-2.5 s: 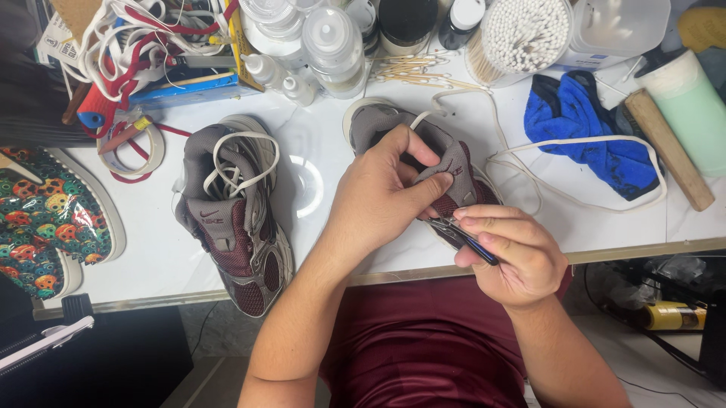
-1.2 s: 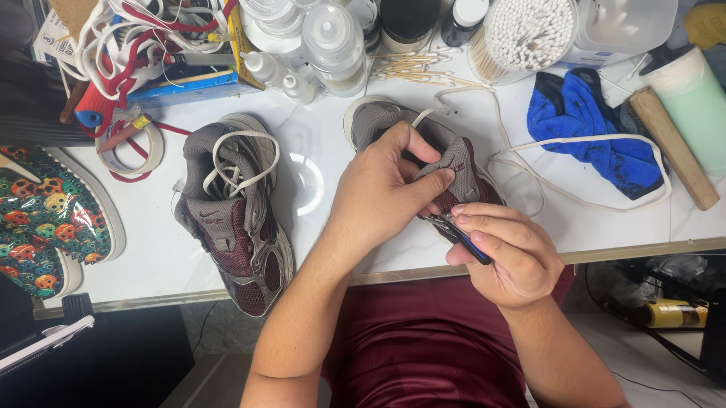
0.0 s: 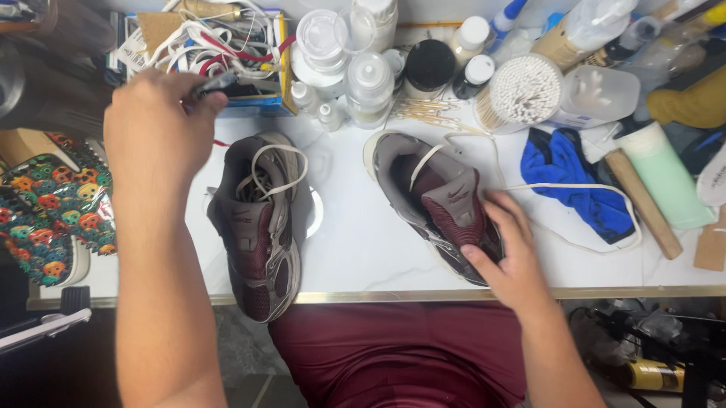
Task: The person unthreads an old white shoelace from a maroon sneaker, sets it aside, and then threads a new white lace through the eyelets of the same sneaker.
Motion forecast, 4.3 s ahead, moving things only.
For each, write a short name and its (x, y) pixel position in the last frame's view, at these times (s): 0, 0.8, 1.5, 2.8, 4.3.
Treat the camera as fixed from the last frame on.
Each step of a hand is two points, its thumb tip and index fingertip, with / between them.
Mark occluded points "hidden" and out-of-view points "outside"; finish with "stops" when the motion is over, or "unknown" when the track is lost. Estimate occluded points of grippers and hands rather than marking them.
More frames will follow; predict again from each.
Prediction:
maroon and grey sneaker: (440, 206) (431, 210) (426, 207) (418, 207) (421, 211)
white shoelace: (556, 186) (556, 186) (559, 190) (554, 184) (465, 227)
left hand: (220, 98)/(202, 79) (423, 217)/(409, 199) (424, 232)/(423, 181) (428, 256)/(435, 241) (285, 184)/(278, 177)
right hand: (462, 244)/(483, 200) (478, 183)/(484, 161) (481, 236)/(481, 231) (455, 251)/(467, 248) (450, 242)/(443, 233)

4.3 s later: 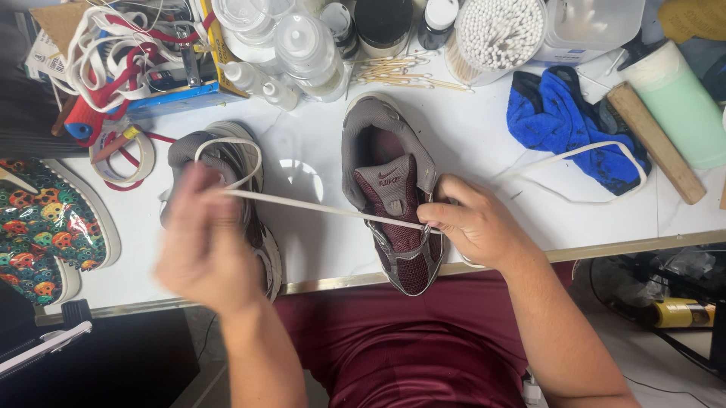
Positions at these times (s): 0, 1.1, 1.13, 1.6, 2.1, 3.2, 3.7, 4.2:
white shoelace: (420, 226) (512, 189) (511, 189) (481, 208) (482, 218) (487, 218) (501, 212) (494, 213)
left hand: (222, 186)/(215, 179) (395, 269)/(394, 257) (403, 278)/(402, 262) (368, 271)/(372, 266) (372, 258)/(352, 258) (376, 256)/(386, 231) (390, 259)/(374, 237) (380, 214)/(374, 209)
right hand: (430, 224)/(420, 216) (482, 258)/(489, 247) (477, 263)/(484, 252) (393, 280)/(393, 270) (398, 253)/(396, 242) (396, 250)/(393, 238) (418, 226)/(422, 220) (403, 224)/(412, 213)

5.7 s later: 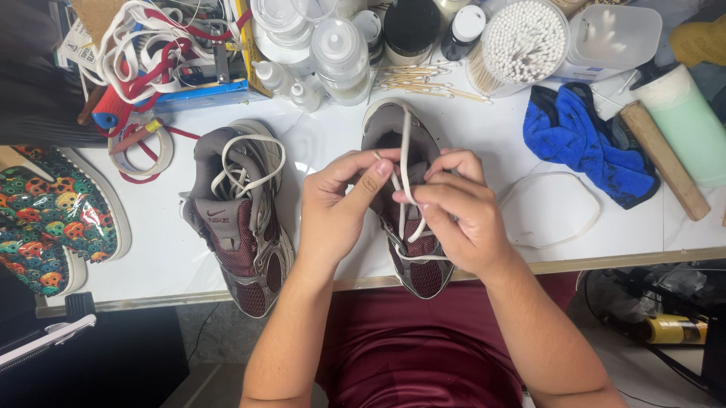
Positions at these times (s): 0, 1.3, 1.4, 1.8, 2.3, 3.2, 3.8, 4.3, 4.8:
white shoelace: (408, 210) (423, 232) (415, 226) (430, 229) (435, 237) (428, 232) (420, 219) (435, 200) (429, 200)
left hand: (388, 167)/(395, 155) (387, 201)/(393, 206) (386, 197)/(386, 203) (417, 223)/(407, 217) (417, 218)/(418, 197) (406, 182)/(405, 177) (392, 150)/(398, 151) (430, 178)/(426, 159) (430, 167)/(430, 164)
right hand: (413, 202)/(401, 195) (451, 240)/(450, 238) (440, 241)/(436, 238) (458, 210)/(450, 186) (429, 220)/(438, 204) (423, 226)/(405, 201) (403, 196)/(402, 195) (422, 144)/(413, 141) (437, 112)/(422, 125)

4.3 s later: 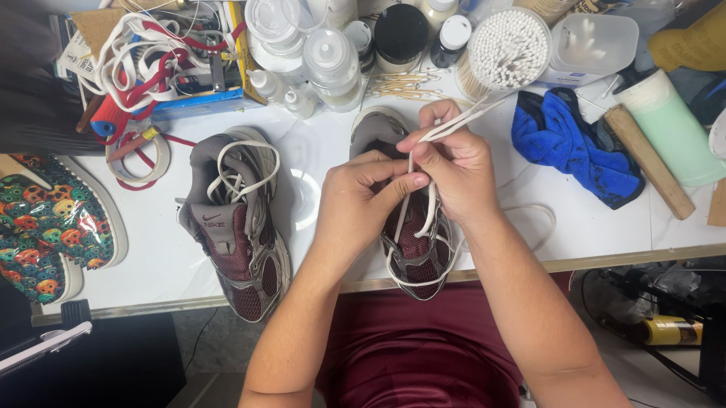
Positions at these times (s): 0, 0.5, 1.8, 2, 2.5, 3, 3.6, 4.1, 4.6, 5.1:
white shoelace: (429, 204) (424, 204) (428, 193) (424, 187) (394, 186) (418, 171) (413, 178) (375, 169) (417, 162) (409, 154)
left hand: (424, 183)/(420, 164) (424, 172)/(424, 170) (438, 180)/(416, 178) (435, 178)/(410, 171) (376, 141)/(387, 140) (408, 169)/(395, 164) (421, 174)/(422, 173) (353, 135)/(370, 140) (406, 162)/(395, 163) (419, 169)/(419, 169)
right hand: (415, 149)/(407, 147) (430, 120)/(416, 132) (437, 120)/(429, 126) (438, 126)/(426, 130) (401, 159)/(399, 164) (428, 120)/(419, 129) (428, 132)/(410, 135) (389, 173)/(377, 160) (431, 114)/(421, 126) (430, 121)/(414, 124)

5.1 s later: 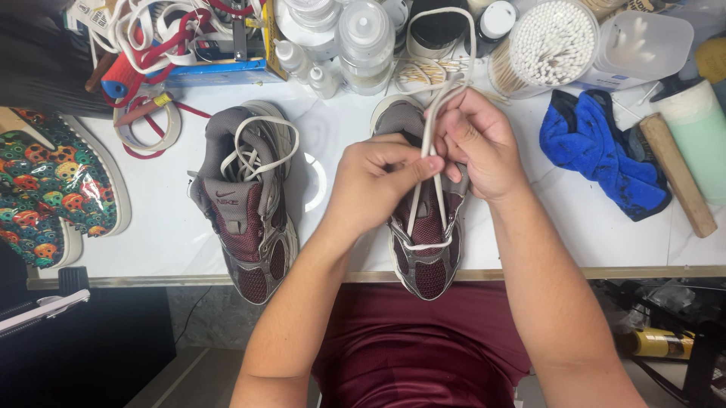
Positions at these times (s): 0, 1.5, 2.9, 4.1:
maroon and grey sneaker: (421, 199) (421, 199) (437, 199) outside
white shoelace: (430, 147) (431, 169) (441, 145) (416, 191)
left hand: (441, 164)/(439, 164) (400, 263)/(406, 243) (432, 211)/(429, 191) (413, 175)/(408, 164)
right hand: (456, 114)/(438, 116) (446, 254)/(440, 243) (442, 240)/(440, 239) (435, 246)/(433, 235)

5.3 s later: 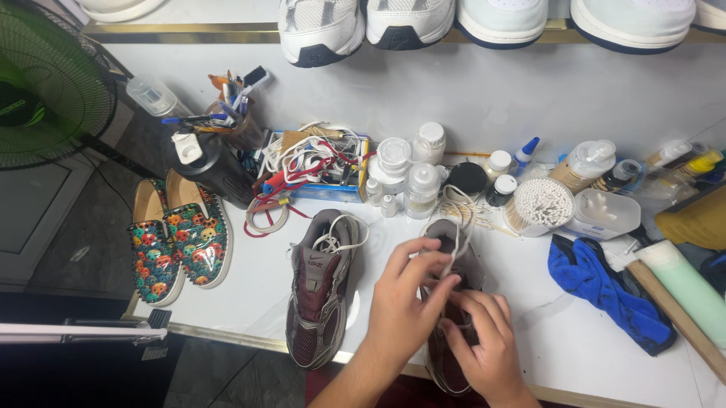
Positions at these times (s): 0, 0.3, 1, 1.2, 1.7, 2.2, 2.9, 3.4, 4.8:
maroon and grey sneaker: (451, 304) (451, 304) (469, 317) (466, 317) (454, 321) stops
white shoelace: (454, 252) (469, 304) (535, 340) (515, 336) (478, 325) (449, 323) (449, 334) (462, 335) (446, 336)
left hand: (455, 278)/(447, 258) (440, 258)/(437, 242) (493, 279)/(478, 266) (506, 287)/(485, 271) (422, 277)/(425, 280) (196, 304)/(217, 306) (291, 337)/(297, 322) (422, 331)/(413, 329) (441, 345)/(433, 349)
right hand: (447, 322)/(455, 295) (490, 303)/(478, 298) (646, 323)/(642, 310) (572, 320)/(570, 309) (569, 318)/(568, 307) (565, 319)/(574, 306) (563, 319)/(577, 308) (577, 322)/(603, 313) (451, 339)/(447, 328)

